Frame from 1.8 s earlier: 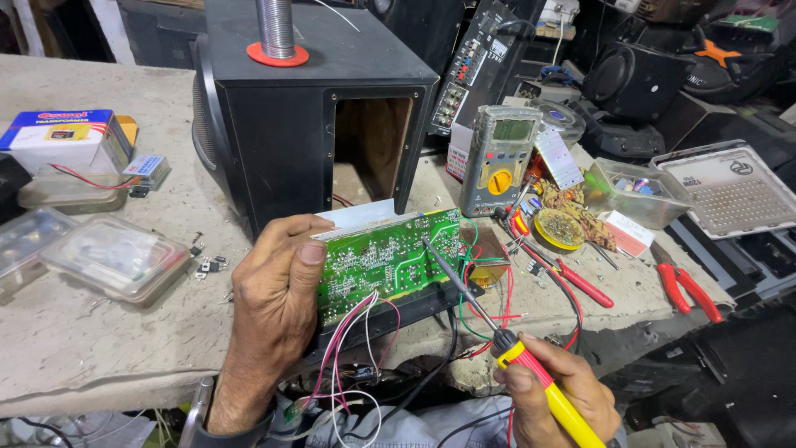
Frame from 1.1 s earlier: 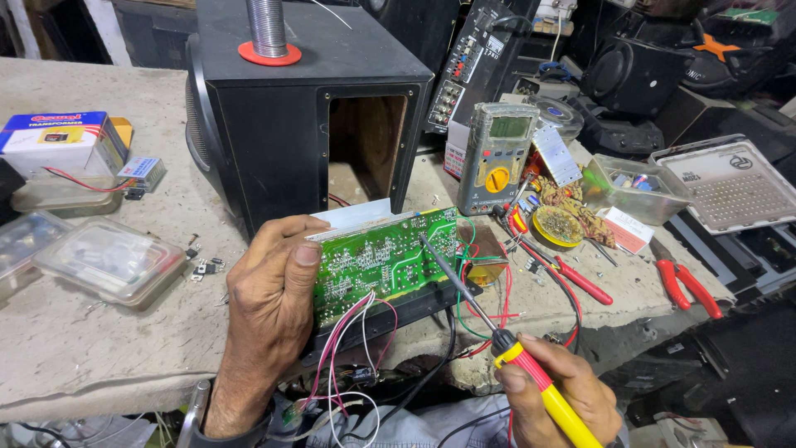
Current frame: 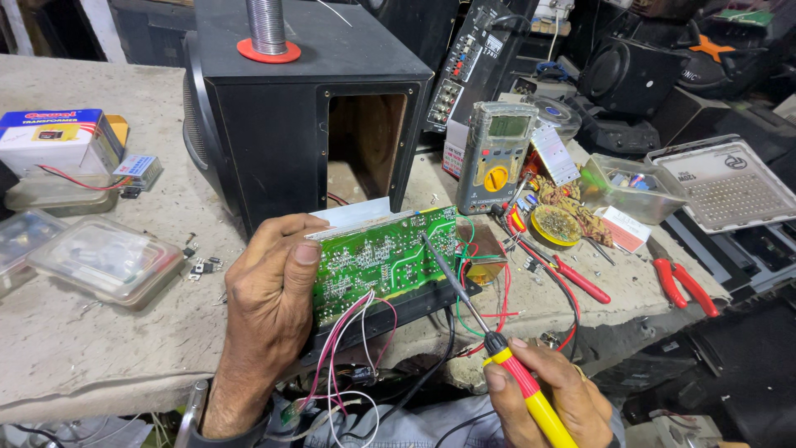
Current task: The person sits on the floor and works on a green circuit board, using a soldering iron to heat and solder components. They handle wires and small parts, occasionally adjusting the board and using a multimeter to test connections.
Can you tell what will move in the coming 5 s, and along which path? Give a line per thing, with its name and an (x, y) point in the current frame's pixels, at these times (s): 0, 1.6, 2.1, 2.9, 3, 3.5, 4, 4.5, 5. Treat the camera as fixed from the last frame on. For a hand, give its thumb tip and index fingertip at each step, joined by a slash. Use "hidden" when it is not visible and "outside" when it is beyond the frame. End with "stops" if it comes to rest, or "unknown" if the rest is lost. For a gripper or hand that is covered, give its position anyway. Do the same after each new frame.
circuit board with heat sink and black panel: (381, 259) (346, 291) (386, 302) (416, 283) (418, 292) (388, 313) (374, 300) stops
yellow and red soldering iron: (504, 357) (693, 375) (681, 338) hidden hidden hidden (657, 347) stops
small black component with wire leads: hidden hidden hidden hidden hidden (590, 214) (482, 390) (459, 405) (449, 421)
left hand: (315, 244)/(335, 237) (278, 278)/(264, 255) (353, 289)/(326, 239) (400, 349)/(399, 259) (401, 368)/(415, 275) (369, 392)/(390, 346) (384, 368)/(378, 314) outside/(440, 412) outside/(434, 397)
right hand: (497, 369)/(522, 349) (694, 357)/(684, 361) (654, 340)/(656, 343) (512, 240)/(511, 231) (515, 230)/(517, 223) (599, 229)/(600, 220) (494, 402)/(487, 379) (471, 415)/(461, 395) (470, 416)/(452, 411)

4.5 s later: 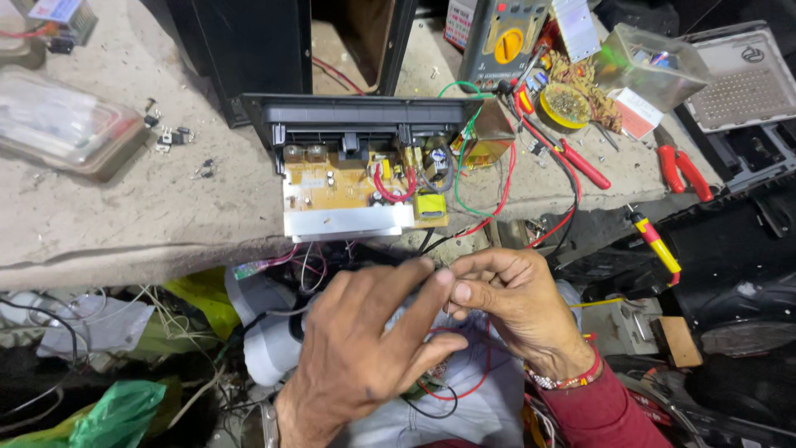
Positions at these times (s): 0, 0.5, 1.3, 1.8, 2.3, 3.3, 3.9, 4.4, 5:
small black component with wire leads: (450, 281) (442, 292) (435, 303) (434, 286) (432, 273) (429, 264) (424, 288) (433, 298) (432, 293)
left hand: (456, 343)/(438, 279) (451, 341)/(430, 268) (437, 330)/(420, 294) (434, 308)/(424, 267) (416, 302)/(415, 258) (425, 297)/(416, 261) (418, 299)/(414, 284) (420, 328)/(420, 286) (443, 331)/(418, 291)
right hand: (461, 289)/(452, 273) (461, 289)/(443, 286) (451, 308)/(440, 295) (447, 294)/(437, 277) (442, 279)/(434, 264) (448, 269)/(436, 258) (436, 290)/(429, 277) (441, 296)/(453, 272) (441, 299)/(455, 282)

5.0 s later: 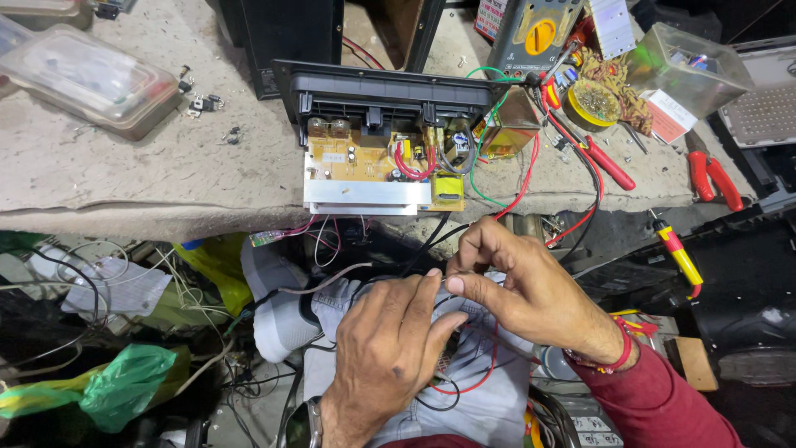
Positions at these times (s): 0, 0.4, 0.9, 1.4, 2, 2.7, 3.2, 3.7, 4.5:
small black component with wire leads: (444, 279) (445, 281) (442, 280) (450, 266) (450, 184) (440, 169) (462, 186) (467, 223) (464, 270)
left hand: (452, 317)/(430, 274) (442, 307)/(438, 273) (431, 294)/(428, 276) (441, 275)/(437, 260) (392, 239)/(396, 208) (388, 204)/(395, 169) (434, 232)/(431, 204) (468, 252)/(447, 222) (450, 285)/(445, 265)
right hand: (453, 285)/(468, 270) (449, 282)/(469, 270) (450, 289)/(441, 272) (466, 271)/(455, 259) (463, 189)/(459, 172) (451, 174)/(449, 160) (473, 185)/(469, 175) (485, 223)/(470, 217) (477, 279)/(491, 268)

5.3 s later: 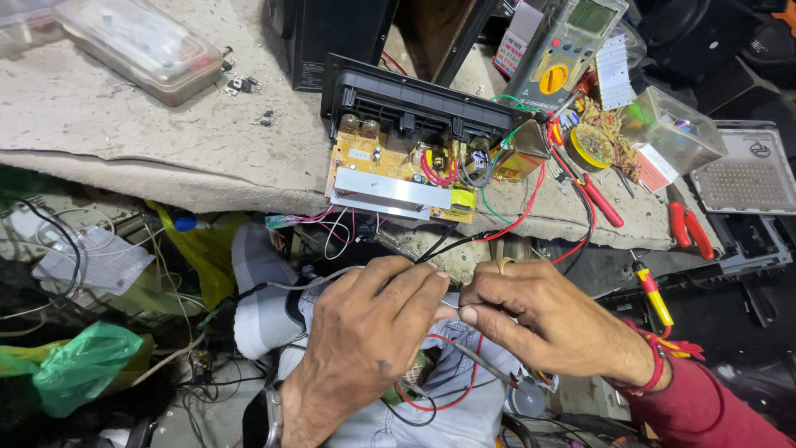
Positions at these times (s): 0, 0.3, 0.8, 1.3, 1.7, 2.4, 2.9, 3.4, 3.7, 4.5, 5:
small black component with wire leads: (454, 306) (457, 307) (453, 331) (448, 314) (444, 306) (442, 301) (451, 308) (458, 288) (463, 266) (460, 188) (459, 181)
left hand: (444, 320)/(438, 280) (461, 326)/(454, 286) (447, 338)/(440, 330) (440, 320)/(441, 310) (436, 318)/(441, 299) (433, 323)/(433, 299) (445, 320)/(446, 307) (450, 300)/(448, 286) (451, 281)/(450, 269) (409, 224)/(405, 190) (403, 203)/(405, 174)
right hand: (470, 317)/(475, 311) (467, 312)/(476, 316) (467, 337)/(467, 337) (459, 322)/(462, 320) (452, 310)/(450, 312) (449, 310)/(452, 301) (461, 311)/(466, 307) (472, 295)/(467, 284) (476, 270)/(475, 264) (470, 196)/(474, 186) (461, 192)/(466, 186)

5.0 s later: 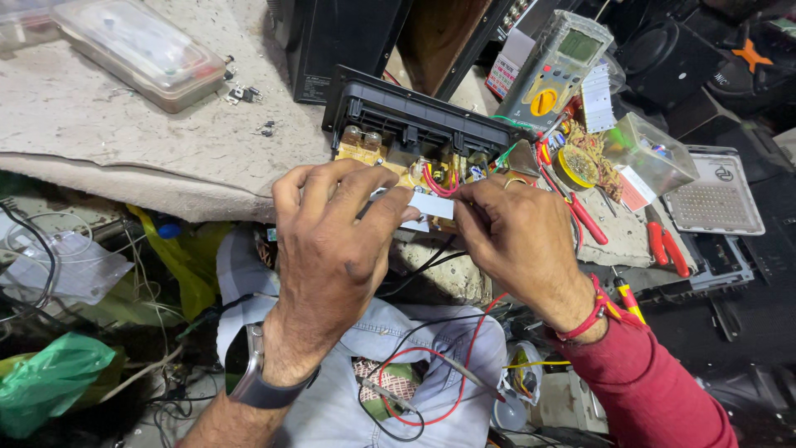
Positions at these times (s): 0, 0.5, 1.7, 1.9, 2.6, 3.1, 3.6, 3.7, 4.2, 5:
circuit board with heat sink and black panel: (410, 165) (412, 164) (410, 145) (410, 141) (414, 150) (414, 163) stops
small black component with wire leads: hidden hidden hidden hidden hidden hidden hidden hidden (552, 203) (453, 318)
left hand: (404, 217)/(407, 188) (412, 206)/(409, 185) (421, 177)/(411, 160) (424, 168)/(413, 156) (414, 186)/(406, 166) (387, 212)/(385, 189) (391, 292)/(379, 280) (398, 294)/(388, 283) (476, 321)/(464, 292) (466, 350)/(458, 280)
right hand: (458, 207)/(462, 202) (460, 203)/(459, 192) (476, 192)/(481, 184) (481, 209)/(477, 174) (521, 219)/(523, 174) (583, 200)/(584, 188) (527, 173)/(527, 164) (532, 165)/(532, 157) (557, 217)/(545, 206) (463, 325)/(444, 319)

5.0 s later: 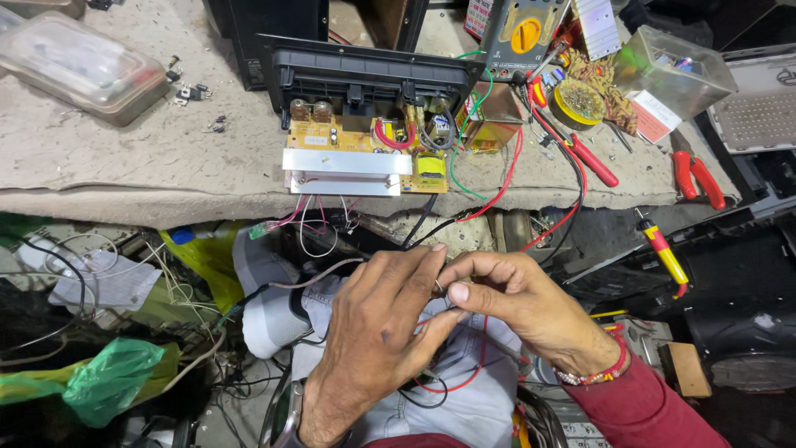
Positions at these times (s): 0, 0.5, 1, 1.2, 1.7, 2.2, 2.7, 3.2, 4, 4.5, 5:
small black component with wire leads: (442, 289) (445, 285) (437, 272) (438, 276) (442, 281) (434, 278) (425, 275) (451, 293) (452, 286) (447, 280) (445, 294)
left hand: (455, 320)/(435, 249) (467, 331)/(446, 265) (419, 300)/(429, 262) (427, 291)/(424, 270) (427, 306)/(435, 275) (429, 283)/(424, 279) (418, 281)/(428, 278) (445, 303)/(442, 295) (437, 323)/(445, 285) (456, 305)/(436, 267) (440, 309)/(439, 290)
right hand: (456, 294)/(439, 290) (453, 291)/(451, 300) (448, 279)/(445, 282) (450, 283)/(446, 275) (461, 292)/(453, 278) (446, 298)/(445, 273) (441, 319)/(431, 274) (460, 298)/(450, 286) (463, 285)/(455, 287) (463, 279)/(454, 276) (454, 293)/(447, 304)

